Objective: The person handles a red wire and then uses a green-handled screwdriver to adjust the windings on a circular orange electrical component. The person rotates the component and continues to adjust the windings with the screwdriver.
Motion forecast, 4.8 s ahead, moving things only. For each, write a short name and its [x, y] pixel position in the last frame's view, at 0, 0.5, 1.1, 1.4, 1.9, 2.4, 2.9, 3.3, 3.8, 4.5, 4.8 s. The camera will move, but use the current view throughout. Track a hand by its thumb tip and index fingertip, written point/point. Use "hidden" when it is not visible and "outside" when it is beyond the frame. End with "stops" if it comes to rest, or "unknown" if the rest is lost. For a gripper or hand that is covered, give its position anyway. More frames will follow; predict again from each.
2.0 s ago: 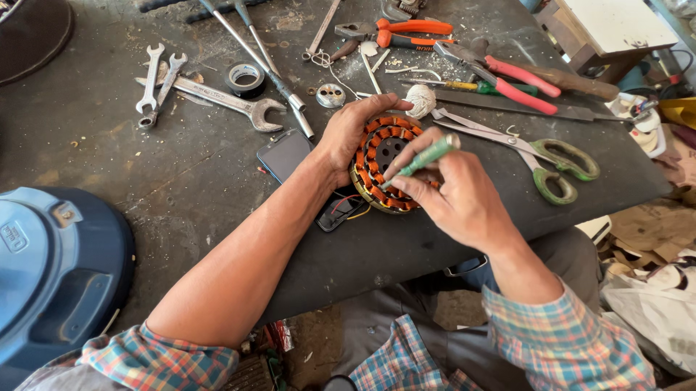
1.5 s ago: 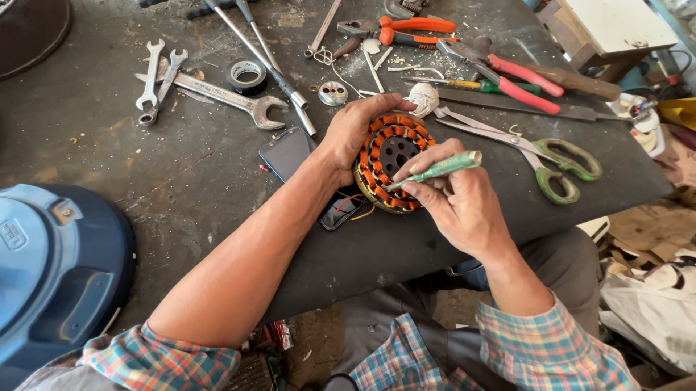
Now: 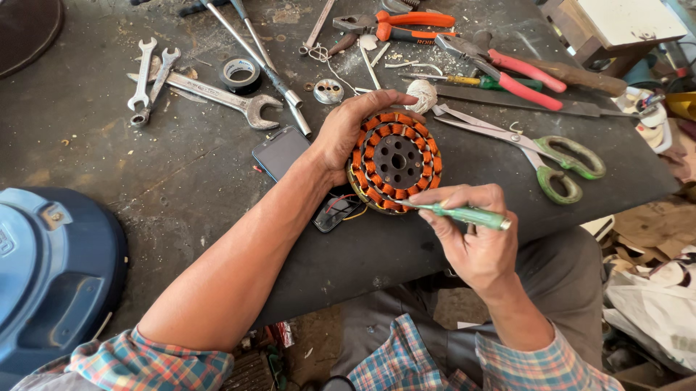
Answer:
green-handled tester screwdriver: [455, 213] [452, 200] [433, 194] [434, 222] [446, 189] [443, 185] [464, 195] [459, 192] [439, 206] [439, 184] [444, 181]
left hand: [387, 92]/[414, 102] [388, 94]/[414, 102] [388, 96]/[413, 102] [391, 94]/[417, 102] [397, 103]/[415, 106] [392, 95]/[413, 105] stops
right hand: [423, 210]/[450, 198] [423, 197]/[449, 184] [409, 198]/[427, 183] [411, 213]/[425, 206] [421, 194]/[438, 180] [416, 194]/[429, 174] [433, 199]/[460, 184] [424, 198]/[455, 182] [402, 199]/[438, 191] [404, 189]/[432, 169] [412, 183]/[435, 163]

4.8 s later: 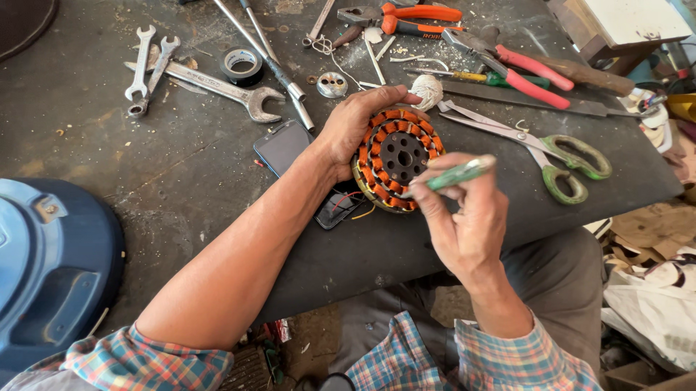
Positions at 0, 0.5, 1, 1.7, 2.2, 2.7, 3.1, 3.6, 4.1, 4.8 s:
green-handled tester screwdriver: [448, 179] [497, 185] [482, 189] [471, 191] [458, 211] [445, 197] [438, 168] [426, 191] [443, 172] [501, 185]
left hand: [398, 88]/[418, 101] [396, 91]/[416, 103] [393, 91]/[415, 101] [392, 91]/[414, 101] [389, 90]/[413, 102] [389, 91]/[413, 103] [389, 91]/[413, 102] [391, 91]/[413, 100] [394, 90]/[413, 102] [405, 102]/[418, 106]
right hand: [416, 180]/[439, 160] [463, 187]/[498, 171] [445, 193]/[474, 176] [436, 193]/[467, 182] [421, 204]/[456, 195] [411, 196]/[437, 184] [408, 187]/[432, 166] [403, 195]/[425, 182] [413, 183]/[435, 164] [469, 184]/[497, 172]

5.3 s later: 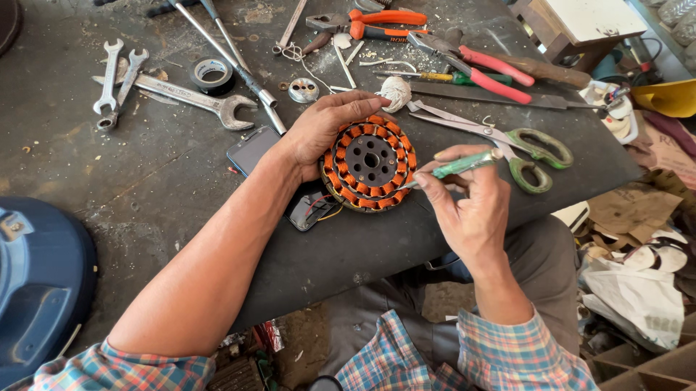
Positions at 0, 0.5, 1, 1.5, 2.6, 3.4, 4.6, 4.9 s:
circular orange wound stator: [369, 162] [369, 163] [367, 162] [370, 162] [371, 162] [371, 162] [367, 165] [355, 168]
green-handled tester screwdriver: [450, 169] [450, 196] [423, 168] [438, 190] [442, 192] [472, 163] [444, 224] [423, 239]
left hand: [374, 100]/[386, 104] [375, 102]/[387, 105] [373, 100]/[385, 106] [374, 100]/[387, 107] [379, 111]/[387, 107] [377, 107]/[386, 105] [378, 112]/[389, 98] [368, 110]/[376, 80]
right hand: [421, 173]/[445, 155] [414, 190]/[444, 181] [394, 181]/[413, 165] [407, 186]/[428, 176] [412, 191]/[427, 178] [436, 171]/[449, 159] [421, 202]/[425, 199] [409, 210]/[409, 211]

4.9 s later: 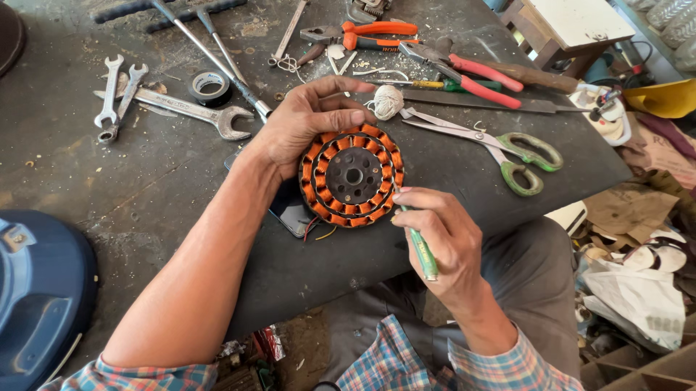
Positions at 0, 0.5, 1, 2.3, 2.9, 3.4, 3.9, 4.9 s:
circular orange wound stator: [351, 175] [357, 167] [363, 164] [345, 182] [345, 184] [347, 186] stops
green-handled tester screwdriver: [419, 243] [431, 227] [440, 208] [444, 191] [425, 210] [436, 194] [439, 188] [442, 188]
left hand: [362, 118]/[370, 88] [358, 116]/[361, 79] [355, 121]/[369, 71] [354, 132]/[373, 82] [354, 135]/[375, 87] [352, 137]/[375, 88] [357, 136]/[375, 89] [357, 138]/[383, 83]
right hand: [404, 215]/[404, 216] [405, 199]/[411, 205] [411, 193]/[423, 195] [422, 183]/[422, 172] [401, 196]/[404, 189] [414, 188]/[411, 179] [417, 180]/[412, 173] [416, 183]/[415, 166]

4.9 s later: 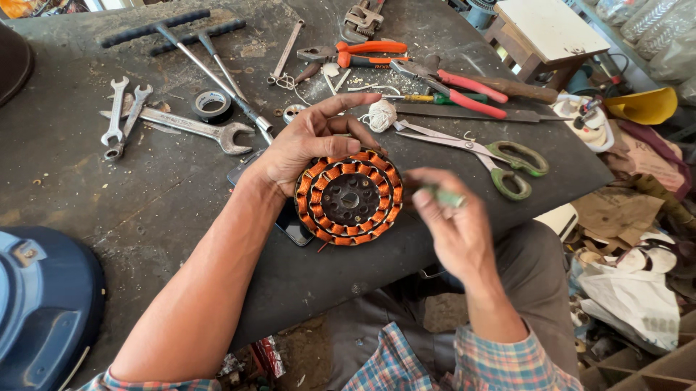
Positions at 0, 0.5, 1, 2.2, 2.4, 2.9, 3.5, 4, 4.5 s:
circular orange wound stator: [349, 197] [374, 186] [391, 178] [389, 176] [388, 176] [389, 178] [392, 182] stops
green-handled tester screwdriver: [437, 195] [449, 179] [476, 177] [456, 156] [455, 155] [454, 143] [461, 139] [447, 149] [442, 200]
left hand: [354, 150]/[377, 98] [365, 158]/[390, 99] [379, 126]/[416, 128] [364, 117]/[406, 126] [364, 116]/[407, 128] [367, 120]/[407, 127] [374, 130]/[409, 123] [367, 124]/[410, 125] [372, 131]/[415, 131]
right hand: [412, 191]/[410, 176] [415, 179]/[423, 146] [447, 174]/[456, 141] [421, 147]/[437, 139] [420, 143]/[435, 141] [419, 135]/[432, 136] [423, 138]/[435, 137] [416, 143]/[430, 144] [413, 169]/[428, 171]

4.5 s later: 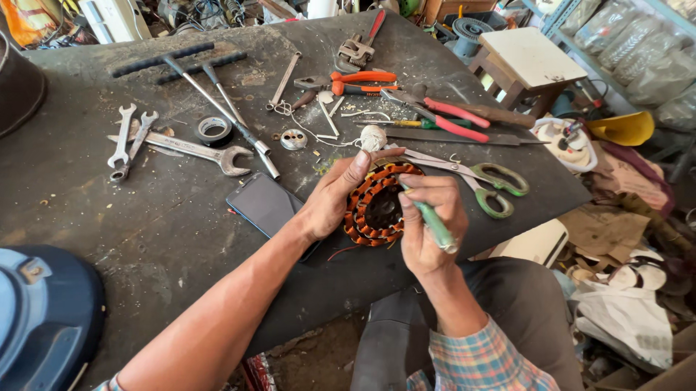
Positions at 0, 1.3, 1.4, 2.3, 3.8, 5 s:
green-handled tester screwdriver: [430, 218] [449, 199] [445, 198] [442, 179] [434, 177] [421, 170]
left hand: [363, 154]/[404, 154] [357, 156]/[394, 147] [358, 155]/[397, 148] [361, 153]/[388, 157] [356, 159]/[384, 159] [351, 163]/[370, 161]
right hand: [402, 189]/[416, 191] [419, 188]/[434, 185] [415, 186]/[429, 183] [411, 172]/[423, 168] [400, 175]/[409, 167] [388, 166]/[400, 159]

